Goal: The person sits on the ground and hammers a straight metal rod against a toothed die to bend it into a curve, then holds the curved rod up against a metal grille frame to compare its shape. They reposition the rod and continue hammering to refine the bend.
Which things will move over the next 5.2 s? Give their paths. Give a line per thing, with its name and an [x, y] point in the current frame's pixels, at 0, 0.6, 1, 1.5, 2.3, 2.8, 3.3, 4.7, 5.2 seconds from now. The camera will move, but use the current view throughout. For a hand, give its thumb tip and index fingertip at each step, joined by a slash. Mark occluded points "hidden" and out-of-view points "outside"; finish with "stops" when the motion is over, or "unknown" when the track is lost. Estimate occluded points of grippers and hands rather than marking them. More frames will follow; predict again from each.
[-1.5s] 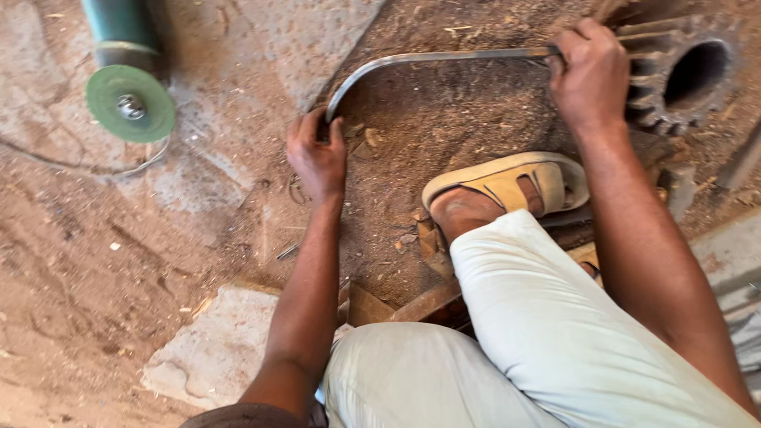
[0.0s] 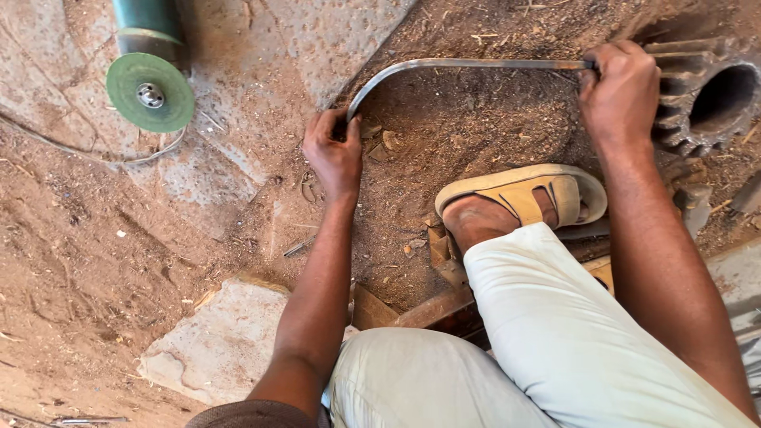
curved metal rod: [466, 63] [457, 59] [454, 57] [450, 58] outside [703, 105] [670, 104] [697, 105] [729, 3]
wooden-handled hammer: [680, 214] [680, 214] [680, 214] [680, 214] [680, 214] [680, 214] [623, 216] [653, 219] [682, 229]
left hand: [354, 116]/[347, 116] [361, 115]/[350, 110] [361, 116]/[352, 111] [364, 116]/[351, 108] [569, 69]/[571, 16] [619, 133]/[603, 131] [614, 125]/[576, 135] [643, 129]/[604, 133] [534, 150]/[568, 128]
right hand: [597, 73]/[591, 60] [592, 73]/[588, 57] [598, 61]/[588, 56] [563, 67]/[567, 51] [671, 54]/[694, 44] [691, 163]/[706, 165] [600, 215]/[602, 228] [647, 224]/[622, 221] [650, 83]/[649, 64]

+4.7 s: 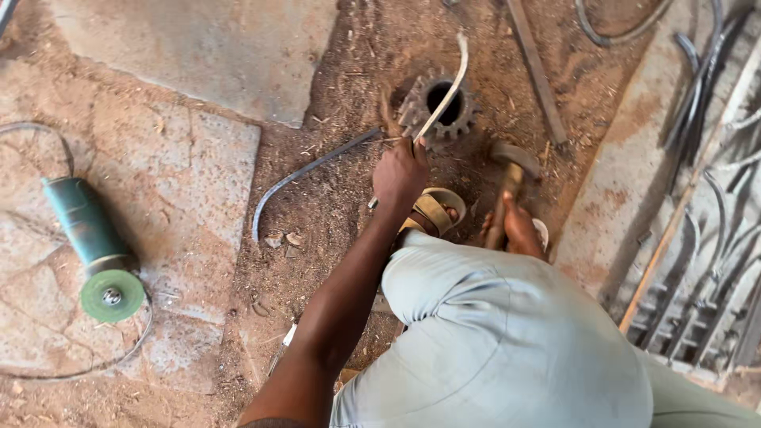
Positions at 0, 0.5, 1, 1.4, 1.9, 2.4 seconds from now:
curved metal rod: [438, 112] [385, 70] [314, 163] [314, 167] stops
left hand: [421, 140]/[412, 155] [349, 189]/[348, 167] [264, 219]/[261, 214] [264, 224]/[255, 221] [265, 232]/[258, 229] [274, 251]/[241, 244]
right hand: [508, 188]/[498, 196] [388, 120]/[383, 112] [332, 161]/[329, 158] [329, 158]/[323, 156] [335, 158]/[329, 157] [345, 157]/[335, 148]

